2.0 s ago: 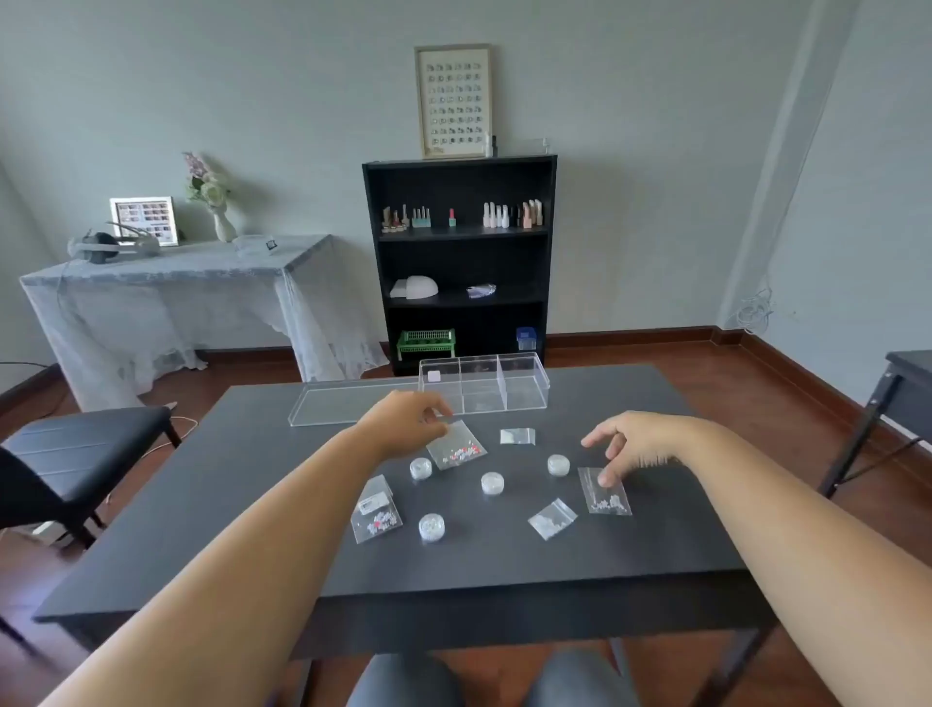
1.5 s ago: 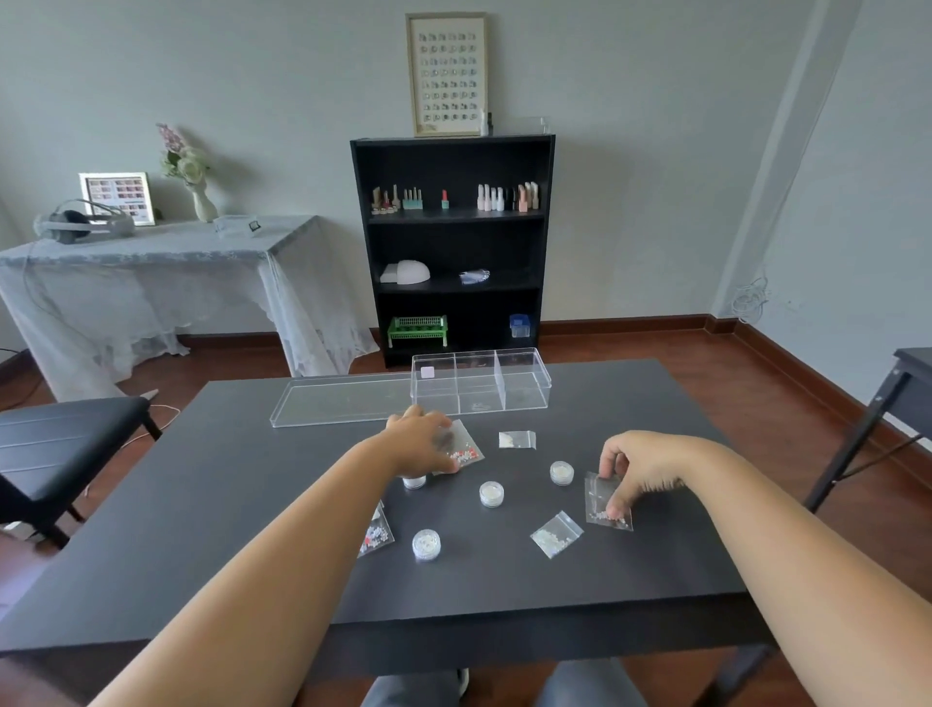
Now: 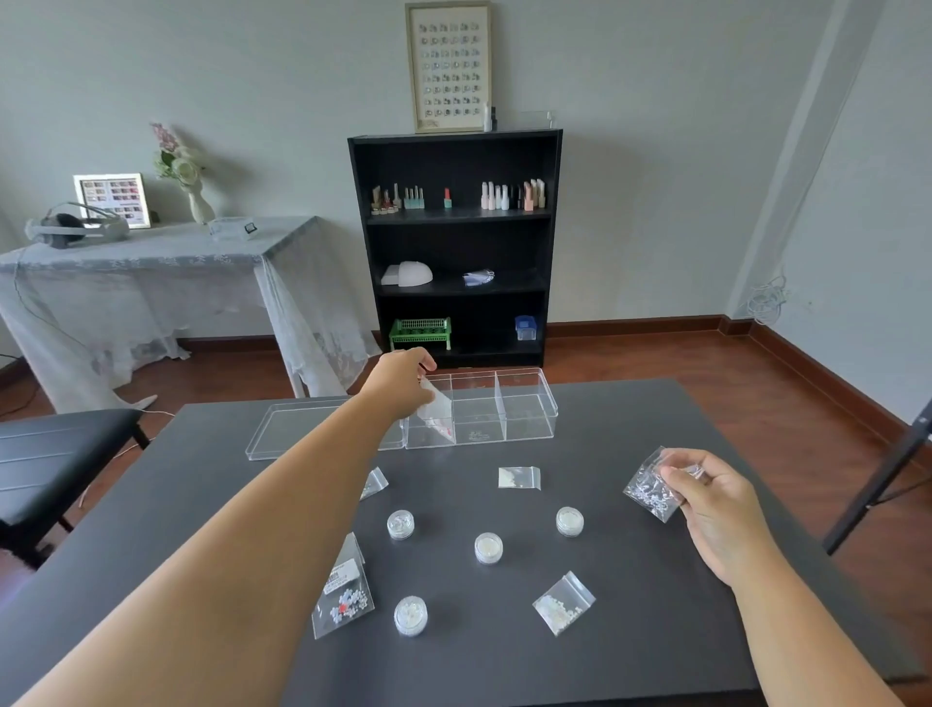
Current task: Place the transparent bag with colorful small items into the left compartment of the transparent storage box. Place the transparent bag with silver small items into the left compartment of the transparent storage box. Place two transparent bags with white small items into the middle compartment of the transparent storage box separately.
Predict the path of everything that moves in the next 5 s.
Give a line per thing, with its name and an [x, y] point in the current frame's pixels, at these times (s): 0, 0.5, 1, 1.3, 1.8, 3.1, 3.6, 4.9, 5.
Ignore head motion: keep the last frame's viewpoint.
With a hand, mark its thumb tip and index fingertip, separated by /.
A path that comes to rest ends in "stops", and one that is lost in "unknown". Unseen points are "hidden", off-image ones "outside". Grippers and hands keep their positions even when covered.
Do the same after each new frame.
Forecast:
clear bag of silver items: [655, 485] [654, 489] [591, 418] [457, 358] [433, 415] hidden hidden hidden hidden
labelled clear bag of colorful items: [342, 589] [342, 589] [336, 584] [330, 570] [310, 551] [434, 397] [435, 427] stops
small zip bag of white items: [374, 483] [374, 483] [374, 483] [374, 483] [374, 483] [374, 483] [374, 483] [444, 397] [454, 390]
small zip bag of white items: [518, 477] [518, 477] [518, 477] [518, 477] [518, 477] [518, 477] [518, 477] [544, 445] [546, 442]
left hand: [429, 394]/[433, 370] [385, 413]/[388, 395] [358, 585]/[340, 527] [363, 589]/[331, 526] [330, 562]/[311, 502] [427, 385]/[431, 359] [449, 391]/[430, 379] [448, 393]/[458, 377] [456, 379]/[465, 368]
right hand: [660, 470]/[664, 466] [656, 475]/[654, 461] [607, 406]/[607, 390] [478, 342]/[464, 337] [448, 391]/[432, 390] [550, 437]/[538, 407] [551, 441]/[539, 410] [555, 442]/[548, 432] [557, 440]/[551, 430]

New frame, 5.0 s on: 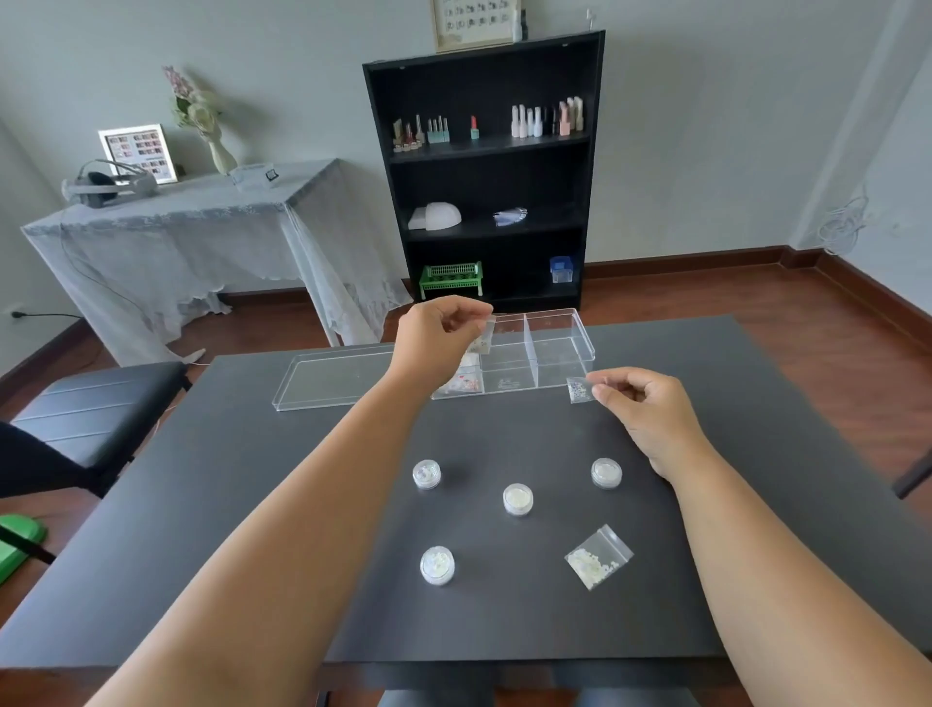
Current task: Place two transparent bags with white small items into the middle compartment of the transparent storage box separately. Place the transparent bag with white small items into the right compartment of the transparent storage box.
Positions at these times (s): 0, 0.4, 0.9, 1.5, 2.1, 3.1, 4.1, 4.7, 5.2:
small zip bag of white items: [479, 335] [502, 367] [493, 375] [495, 379] [495, 379] hidden hidden hidden hidden
small zip bag of white items: [581, 389] [579, 396] [577, 391] [580, 387] [511, 358] [497, 376] [497, 376] hidden hidden
zip bag of white beads: [599, 557] [599, 557] [599, 557] [599, 557] [599, 557] [599, 557] [554, 340] [513, 369] [506, 377]
left hand: [481, 323]/[490, 311] [499, 341]/[509, 341] [493, 352]/[500, 360] [492, 337]/[498, 332] [421, 418]/[421, 386] [416, 415]/[419, 393] [439, 379]/[444, 361] stops
right hand: [593, 387]/[587, 376] [596, 393]/[588, 386] [592, 387]/[585, 380] [592, 383]/[595, 363] [513, 337]/[499, 340] [603, 526]/[597, 509] [561, 317]/[561, 317] [505, 351]/[505, 354] [516, 347]/[511, 332]

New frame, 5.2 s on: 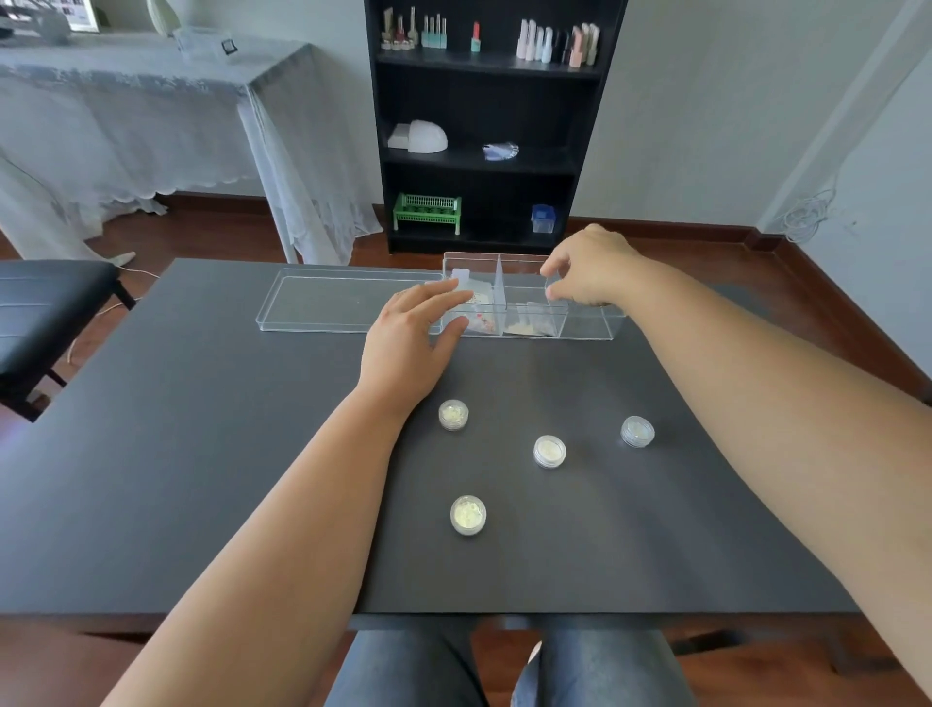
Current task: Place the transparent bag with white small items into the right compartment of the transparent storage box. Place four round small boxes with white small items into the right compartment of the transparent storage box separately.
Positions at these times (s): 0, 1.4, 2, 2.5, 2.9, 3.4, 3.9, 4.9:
small round jar of white items: [453, 414] [599, 273] [574, 311] [569, 327] stops
small round jar of white items: [636, 431] [666, 400] [668, 400] [662, 402] [666, 368] [596, 292] [593, 327] [593, 327]
small round jar of white items: [549, 450] [549, 450] [549, 450] [549, 450] [549, 450] [549, 450] [549, 450] [585, 435]
left hand: [460, 317]/[466, 295] [610, 283]/[612, 268] [594, 297]/[580, 303] [608, 281]/[571, 315] [516, 330]/[526, 331] [463, 424]/[466, 412] [456, 428]/[463, 415] [485, 542]/[492, 500]
right hand: [546, 290]/[540, 272] [648, 409]/[653, 395] [652, 404]/[656, 395] [650, 405]/[651, 393] [661, 371]/[659, 349] [587, 300]/[584, 289] [567, 282]/[579, 310] [581, 446]/[568, 435]

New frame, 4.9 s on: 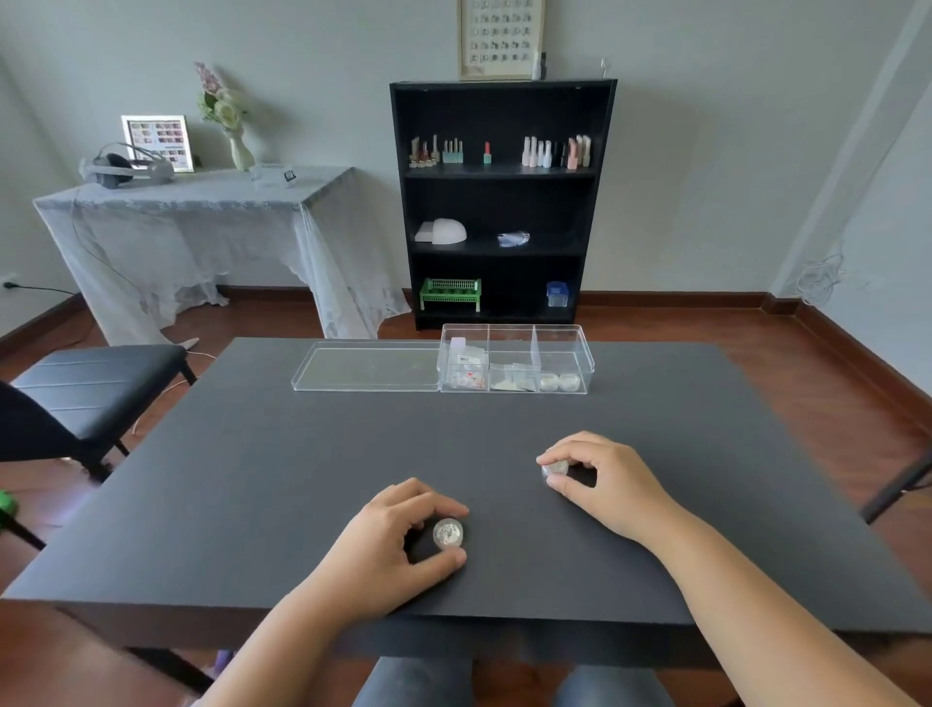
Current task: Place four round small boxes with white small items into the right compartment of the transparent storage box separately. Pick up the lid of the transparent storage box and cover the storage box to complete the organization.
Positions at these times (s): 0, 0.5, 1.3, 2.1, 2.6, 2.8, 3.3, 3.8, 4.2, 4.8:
small round jar of white items: [447, 535] [512, 383] [552, 353] [543, 364] stops
small round jar of white items: [553, 469] [581, 457] [589, 451] [596, 443] [577, 343] [565, 356] [565, 365] stops
clear storage box lid: [368, 367] [368, 367] [368, 367] [368, 367] [368, 367] [368, 367] [364, 366] [348, 413] [401, 438] [481, 411]
left hand: [459, 552]/[467, 518] [515, 398]/[526, 380] [557, 353]/[565, 355] [522, 333]/[524, 340] [404, 381]/[399, 368] [398, 389]/[401, 384] [389, 390]/[396, 387] [369, 438]/[377, 442] [436, 441]/[442, 448] [427, 433]/[385, 368]
right hand: [551, 480]/[537, 468] [571, 466]/[566, 458] [579, 454]/[581, 446] [587, 446]/[587, 435] [570, 343]/[563, 334] [560, 358]/[559, 358] [563, 356]/[579, 369] [521, 412]/[510, 397] [501, 447]/[499, 427] [578, 409]/[572, 403]

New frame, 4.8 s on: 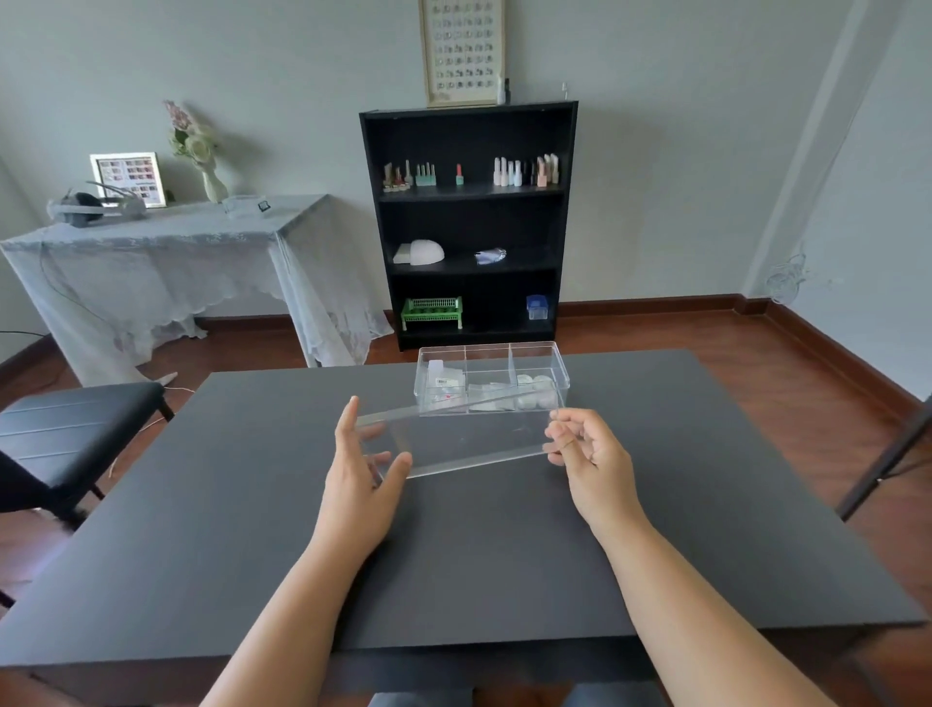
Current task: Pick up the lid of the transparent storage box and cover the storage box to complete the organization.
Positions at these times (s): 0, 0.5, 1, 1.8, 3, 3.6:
clear storage box lid: [459, 433] [492, 402] [491, 364] [490, 359] [472, 357] [468, 357]
left hand: [408, 458]/[361, 396] [459, 470]/[401, 378] [452, 411]/[397, 348] [451, 386]/[409, 345] [436, 386]/[399, 348] [432, 385]/[397, 351]
right hand: [555, 424]/[549, 418] [590, 418]/[581, 402] [541, 408]/[576, 363] [554, 382]/[568, 357] [537, 381]/[549, 355] [537, 386]/[547, 355]

